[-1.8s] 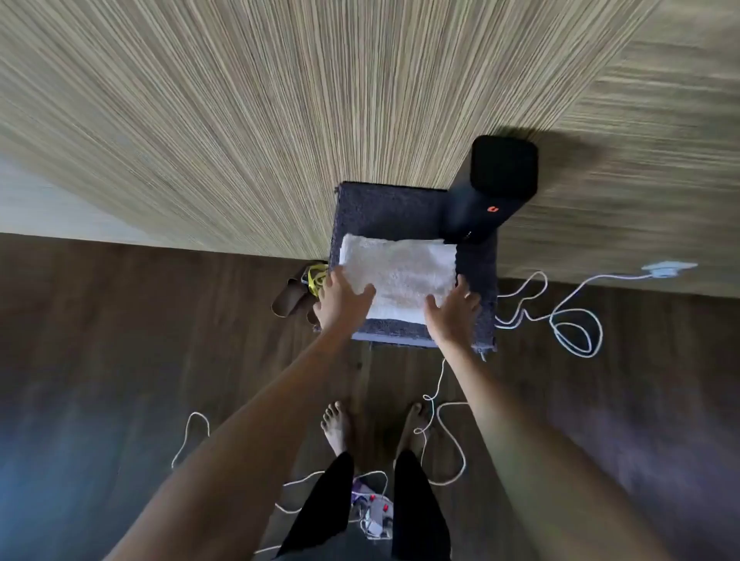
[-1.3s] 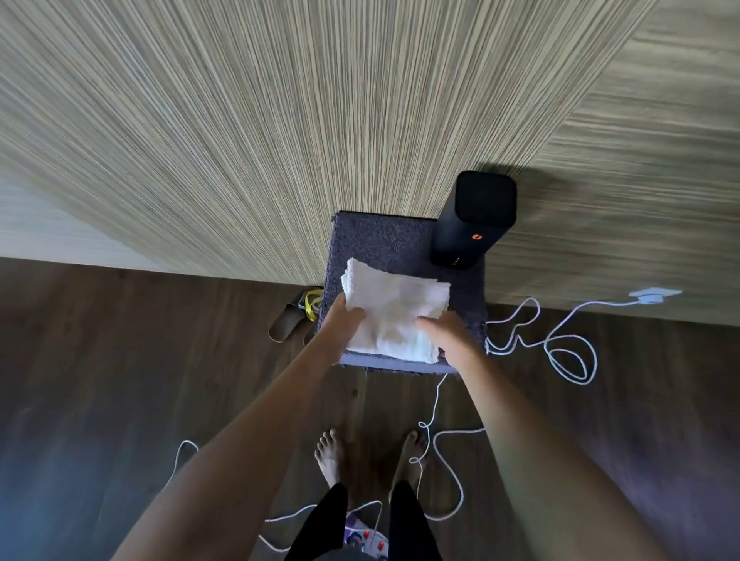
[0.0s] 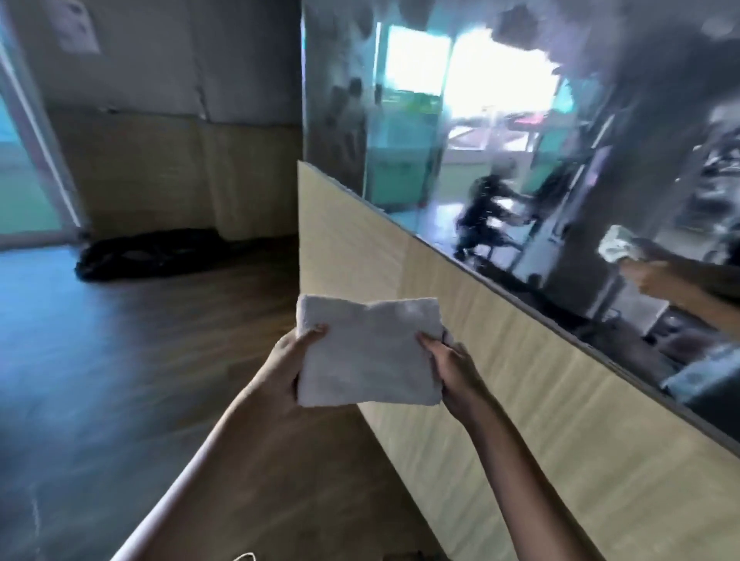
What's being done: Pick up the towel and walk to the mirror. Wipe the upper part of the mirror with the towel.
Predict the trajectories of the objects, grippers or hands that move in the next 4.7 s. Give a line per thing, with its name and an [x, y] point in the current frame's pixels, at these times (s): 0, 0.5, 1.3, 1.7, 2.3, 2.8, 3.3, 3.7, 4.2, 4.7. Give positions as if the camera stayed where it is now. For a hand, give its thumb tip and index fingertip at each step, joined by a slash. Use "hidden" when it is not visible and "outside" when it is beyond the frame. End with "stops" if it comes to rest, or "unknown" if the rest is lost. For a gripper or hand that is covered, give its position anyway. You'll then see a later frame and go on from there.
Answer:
white folded towel: [370, 352] [261, 279] [319, 122] [353, 38] outside outside outside outside outside outside
left hand: [324, 329]/[339, 332] [221, 259]/[236, 263] [295, 102]/[300, 107] [336, 20]/[340, 18] outside outside outside outside outside outside
right hand: [418, 338]/[409, 331] [297, 254]/[304, 259] [343, 121]/[355, 113] [376, 30]/[376, 7] outside outside outside outside outside outside

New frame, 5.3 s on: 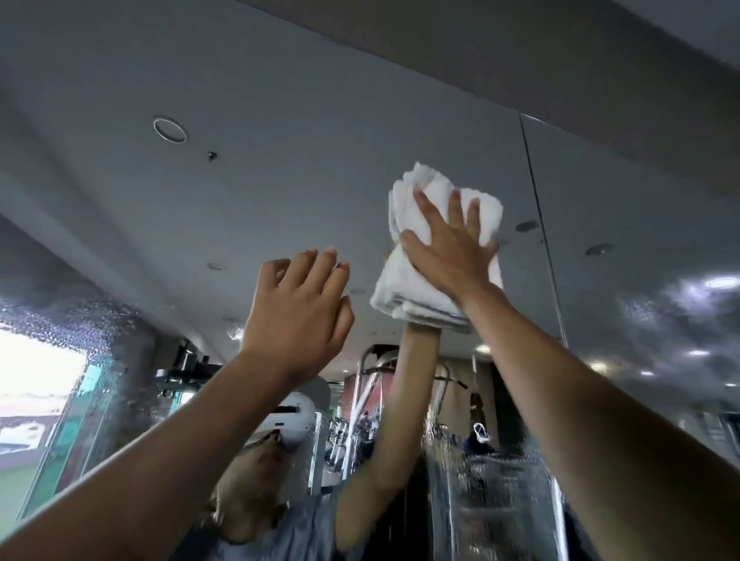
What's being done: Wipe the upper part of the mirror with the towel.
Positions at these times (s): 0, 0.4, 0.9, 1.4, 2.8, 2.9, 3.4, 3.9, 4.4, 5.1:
white folded towel: [441, 249] [454, 282] [455, 291] [451, 294] [444, 332] [470, 299] [462, 303] [450, 309] [429, 333] [463, 439]
left hand: [339, 297]/[330, 274] [356, 300]/[342, 243] [358, 302]/[341, 247] [355, 314]/[336, 255] [338, 366]/[319, 304] [335, 366]/[316, 304] [338, 364]/[317, 305] [332, 367]/[317, 307] [331, 367]/[317, 310] [322, 424]/[306, 352]
right hand: [404, 232]/[415, 190] [422, 276]/[426, 225] [433, 281]/[420, 233] [430, 288]/[416, 242] [415, 334]/[404, 279] [439, 280]/[444, 238] [432, 280]/[446, 240] [413, 287]/[428, 242] [389, 313]/[399, 260] [425, 450]/[408, 381]

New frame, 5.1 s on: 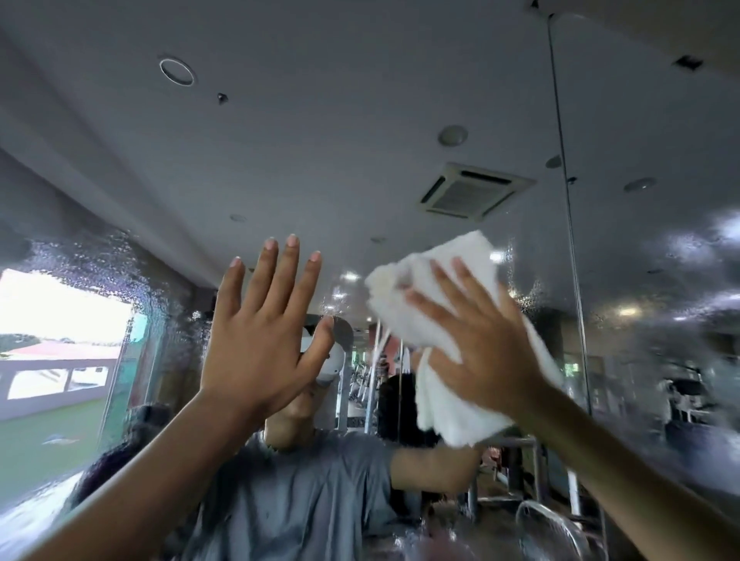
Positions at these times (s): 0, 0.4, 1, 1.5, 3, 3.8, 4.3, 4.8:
white folded towel: [459, 334] [414, 358] [473, 347] [475, 346] [445, 396] [455, 556] outside outside
left hand: [326, 318]/[310, 258] [310, 354]/[298, 290] [310, 356]/[294, 292] [309, 403]/[294, 336] [294, 445]/[283, 377] [275, 539]/[263, 466] outside/[251, 521] outside/[248, 534]
right hand: [423, 344]/[408, 284] [372, 375]/[355, 308] [434, 349]/[428, 291] [437, 334]/[449, 282] [397, 383]/[423, 322] outside/[411, 477] outside/[412, 510] outside/[408, 536]

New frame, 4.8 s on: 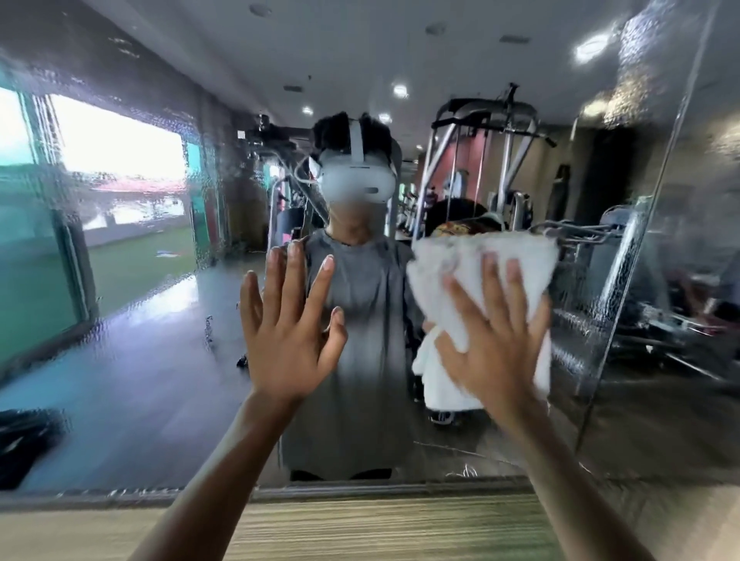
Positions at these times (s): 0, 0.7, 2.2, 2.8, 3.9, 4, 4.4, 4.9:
white folded towel: [483, 317] [469, 309] [413, 390] [425, 437] [468, 394] [462, 353] [478, 342] [476, 310]
left hand: [331, 305]/[320, 257] [335, 361]/[326, 318] [330, 399]/[323, 358] [323, 426]/[312, 388] [322, 422]/[313, 386] [324, 403]/[309, 367] [318, 349]/[305, 308] [323, 332]/[311, 291]
right hand: [435, 325]/[449, 266] [414, 306]/[444, 254] [369, 403]/[380, 361] [394, 459]/[401, 414] [430, 406]/[448, 358] [414, 361]/[445, 311] [441, 349]/[463, 299] [433, 317]/[458, 260]

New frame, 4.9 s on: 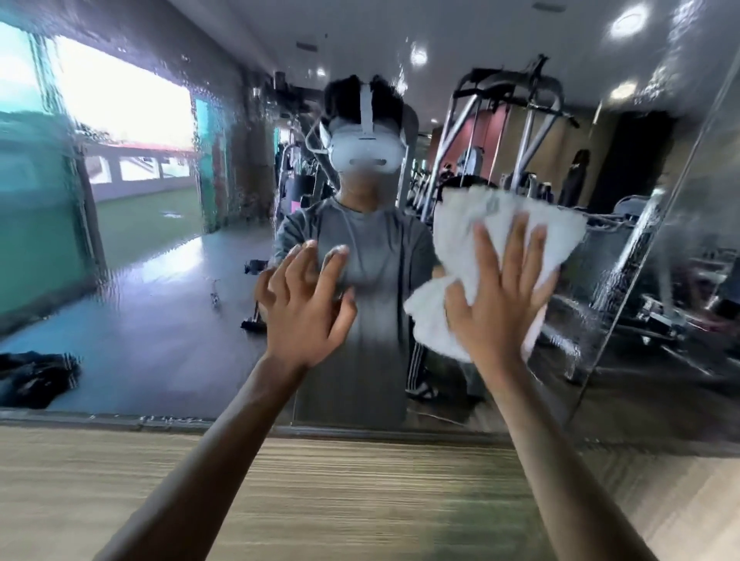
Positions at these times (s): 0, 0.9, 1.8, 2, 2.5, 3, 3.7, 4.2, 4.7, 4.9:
white folded towel: [495, 272] [504, 241] [480, 182] [552, 54] outside outside outside outside outside outside
left hand: [345, 283]/[336, 243] [344, 211]/[332, 167] [348, 117]/[335, 48] [358, 61]/[341, 12] outside outside outside outside outside outside
right hand: [451, 277]/[482, 221] [460, 247]/[490, 183] [438, 201]/[447, 121] [503, 48]/outside outside outside outside outside outside outside

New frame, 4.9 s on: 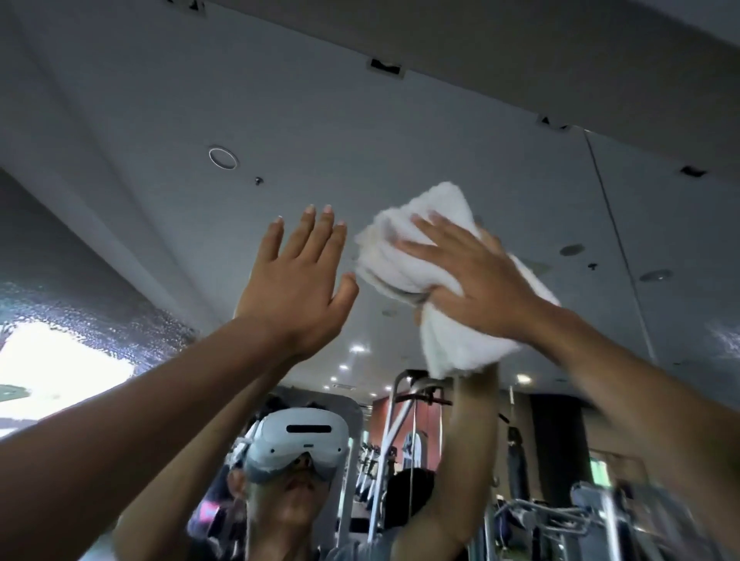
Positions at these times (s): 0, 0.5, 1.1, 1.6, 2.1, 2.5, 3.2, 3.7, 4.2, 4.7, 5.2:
white folded towel: [446, 278] [323, 241] [297, 317] [295, 400] [276, 505] [305, 392] outside outside outside outside outside
left hand: [350, 269]/[338, 212] [249, 311]/[258, 267] [188, 353]/[198, 290] [147, 399]/[158, 322] [125, 444]/[138, 357] [109, 462]/[128, 374] [48, 558]/[76, 446] outside outside outside outside
right hand: [430, 288]/[396, 237] [281, 246]/[265, 196] [267, 342]/[240, 273] [268, 431]/[236, 350] [241, 553]/[189, 470] [249, 391]/[274, 315] outside outside outside outside outside

